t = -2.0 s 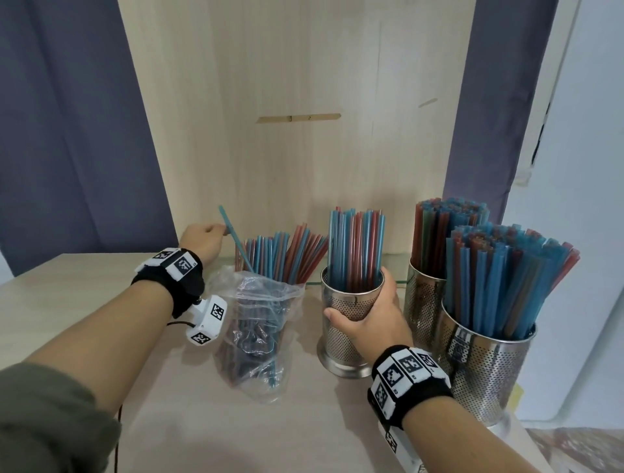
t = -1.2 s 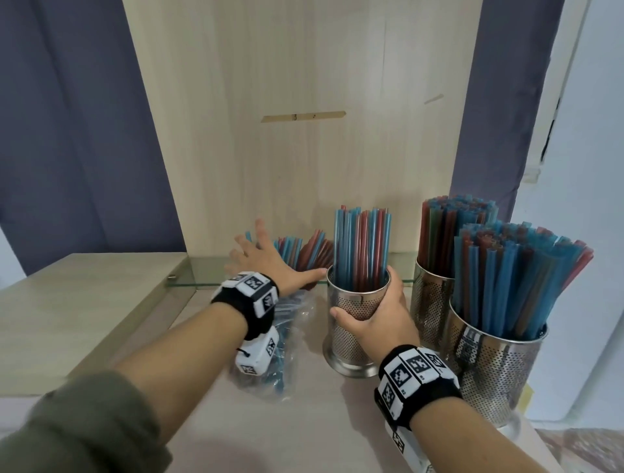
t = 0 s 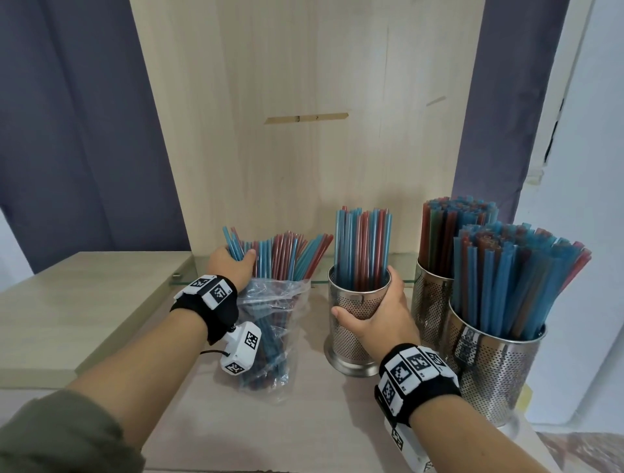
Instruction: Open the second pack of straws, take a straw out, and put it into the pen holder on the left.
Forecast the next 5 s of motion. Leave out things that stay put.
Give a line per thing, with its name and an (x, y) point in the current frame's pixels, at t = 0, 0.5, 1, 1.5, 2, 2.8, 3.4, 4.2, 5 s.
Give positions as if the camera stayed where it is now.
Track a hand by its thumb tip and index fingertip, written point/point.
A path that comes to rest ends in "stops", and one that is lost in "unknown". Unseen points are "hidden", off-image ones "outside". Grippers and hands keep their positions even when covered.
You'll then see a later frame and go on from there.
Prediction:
clear plastic straw pack: (270, 332) (270, 332) (270, 332) (270, 332) (270, 332) (270, 332) (270, 332) (252, 347) (222, 344)
bunch of mostly blue straws: (239, 256) (235, 242) (229, 199) (247, 141) (340, 198) (350, 246) (342, 255) hidden hidden
left hand: (252, 248)/(245, 255) (241, 223)/(251, 228) (215, 140)/(220, 145) (214, 62)/(221, 66) (341, 121)/(336, 125) (367, 232)/(343, 203) (298, 188)/(274, 181) (280, 318)/(257, 273) (280, 306)/(240, 256)
right hand: (335, 311)/(387, 264) (335, 311)/(389, 264) (335, 312)/(388, 264) (334, 311)/(388, 264) (335, 311)/(389, 266) (335, 311)/(390, 263) (335, 312)/(388, 264) (334, 312)/(389, 265) (253, 286)/(303, 239)

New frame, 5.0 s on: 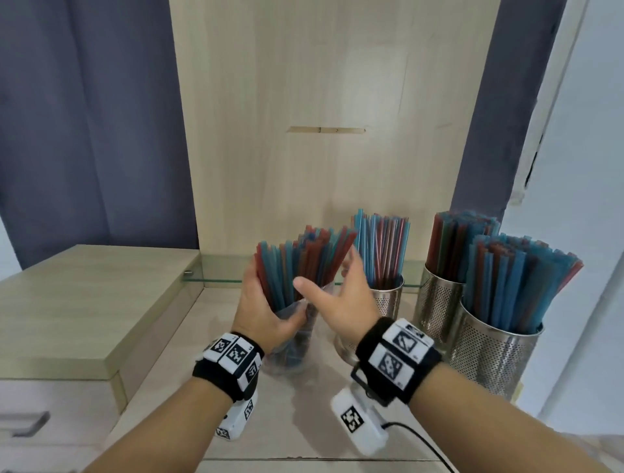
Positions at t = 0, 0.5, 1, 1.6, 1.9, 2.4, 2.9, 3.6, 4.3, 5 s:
bunch of mostly red straws: hidden hidden (316, 264) (318, 266) (317, 258) (314, 259) (330, 238) (401, 160) (383, 239) (375, 265)
left hand: (307, 302)/(268, 254) (310, 306)/(275, 255) (309, 310)/(272, 273) (315, 311)/(266, 264) (314, 311)/(267, 266) (314, 312)/(271, 272) (313, 311)/(272, 275) (307, 307)/(270, 272) (302, 303)/(264, 263) (302, 303)/(263, 261)
right hand: (293, 281)/(333, 241) (295, 266)/(308, 242) (294, 271)/(303, 252) (305, 256)/(308, 259) (309, 238)/(309, 240) (306, 237)/(307, 240) (338, 201)/(333, 209) (415, 112)/(418, 113) (372, 198)/(372, 204) (361, 224)/(382, 185)

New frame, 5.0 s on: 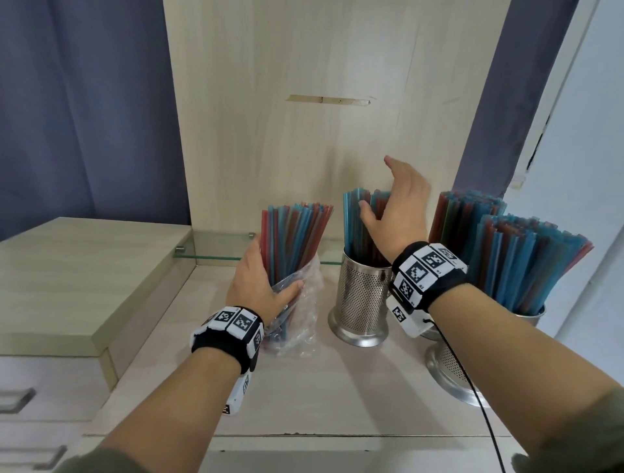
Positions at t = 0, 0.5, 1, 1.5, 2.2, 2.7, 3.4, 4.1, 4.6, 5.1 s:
clear plastic straw pack: (294, 307) (302, 302) (305, 298) (306, 304) (353, 296) (336, 279) (366, 278) stops
thick bunch of mostly blue straws: hidden hidden hidden hidden hidden (263, 241) (258, 230) (247, 193) (256, 129) (348, 175)
left hand: (300, 281)/(260, 238) (300, 281)/(261, 237) (300, 280)/(262, 238) (300, 280)/(262, 238) (298, 277)/(262, 237) (288, 254)/(250, 245) (267, 229)/(258, 241) (253, 156)/(257, 166) (243, 64)/(244, 84) (350, 117)/(351, 144)
right hand: (364, 201)/(389, 159) (377, 205)/(392, 203) (362, 230)/(408, 188) (363, 258)/(412, 226) (345, 286)/(389, 242) stops

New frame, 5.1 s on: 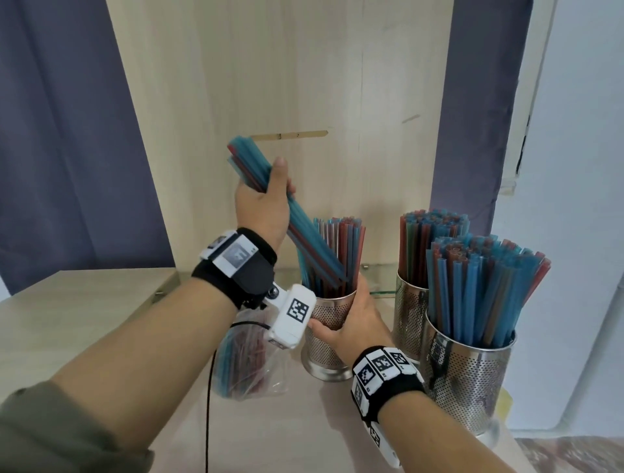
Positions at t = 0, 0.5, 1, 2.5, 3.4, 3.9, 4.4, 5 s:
thick bunch of mostly blue straws: (288, 213) (317, 251) (319, 252) (317, 268) (317, 268) (317, 268) hidden hidden
bunch of red and blue straws: hidden hidden hidden (244, 278) (238, 275) (232, 274) (202, 226) (201, 210)
left hand: (280, 158)/(286, 182) (333, 225)/(303, 224) (336, 240)/(291, 187) (268, 223)/(228, 205) (249, 269)/(245, 279) (244, 257)/(242, 251) (195, 174)/(190, 172) (199, 150)/(193, 148)
right hand: (309, 322)/(354, 271) (308, 321)/(354, 270) (309, 320)/(354, 272) (309, 322)/(352, 273) (310, 322)/(354, 270) (309, 323)/(352, 271) (309, 322)/(352, 271) (293, 271)/(367, 224)

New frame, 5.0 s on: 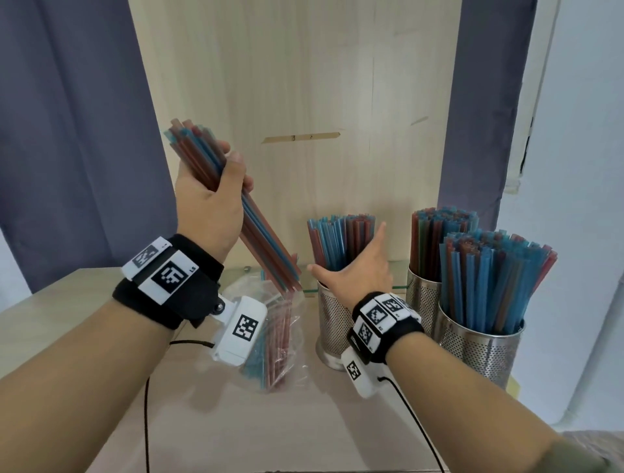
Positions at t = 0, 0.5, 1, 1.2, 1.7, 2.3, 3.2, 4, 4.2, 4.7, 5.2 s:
clear plastic straw pack: (273, 339) (273, 339) (273, 339) (273, 339) (273, 339) (273, 339) (268, 339) (257, 345) (254, 345) (248, 317) (253, 320)
bunch of red and blue straws: (237, 207) (282, 195) (310, 226) (315, 230) (326, 249) (329, 260) (327, 263) hidden hidden hidden hidden
bunch of red straws with a few blue: (276, 336) (276, 336) (276, 336) (276, 336) (276, 336) (276, 336) (276, 336) (238, 327) (230, 329) (195, 307) (191, 299)
left hand: (232, 151)/(228, 149) (276, 140)/(274, 138) (315, 189)/(268, 151) (320, 197)/(290, 164) (335, 231)/(313, 205) (334, 238)/(324, 205) (287, 307)/(243, 271) (275, 325)/(241, 279) (277, 326)/(247, 279) (276, 322)/(237, 266) (280, 332)/(249, 269)
right hand: (311, 265)/(381, 221) (329, 278)/(357, 255) (328, 322)/(363, 263) (326, 321)/(364, 265) (327, 323)/(364, 269) (326, 322)/(365, 268) (326, 322)/(367, 268) (328, 315)/(373, 261) (294, 305)/(311, 260) (239, 281)/(273, 251) (250, 251)/(253, 257)

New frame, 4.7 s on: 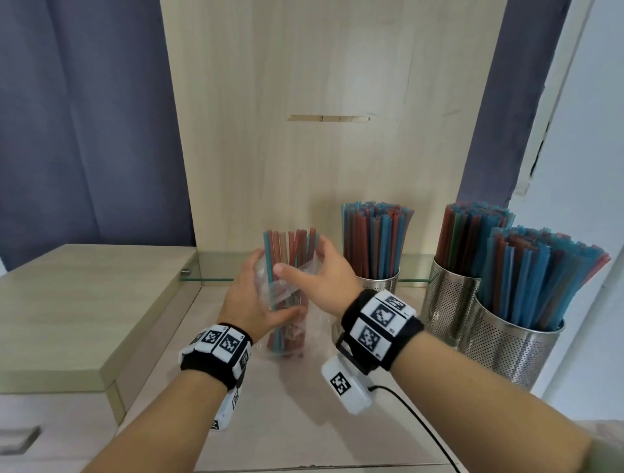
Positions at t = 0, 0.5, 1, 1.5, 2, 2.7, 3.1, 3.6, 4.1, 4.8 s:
clear plastic straw pack: (286, 304) (286, 308) (289, 294) (274, 280) stops
bunch of red straws with a few blue: (289, 291) (290, 281) (445, 219) (510, 294) (576, 295) (551, 245) (542, 220) (521, 194) (493, 185) (444, 217)
left hand: (303, 311)/(260, 250) (305, 322)/(270, 254) (295, 310)/(249, 253) (357, 258)/(331, 223) (379, 253)/(341, 214) (372, 251)/(331, 208) (380, 241)/(341, 193) (395, 290)/(349, 225) (388, 292)/(341, 221) (381, 292)/(334, 219)
right hand: (274, 265)/(304, 236) (280, 234)/(282, 241) (481, 154)/(479, 164) (515, 228)/(511, 240) (537, 238)/(525, 246) (534, 186)/(526, 195) (514, 163)/(512, 170) (469, 137)/(469, 146) (493, 117)/(490, 128) (413, 179)/(429, 155)

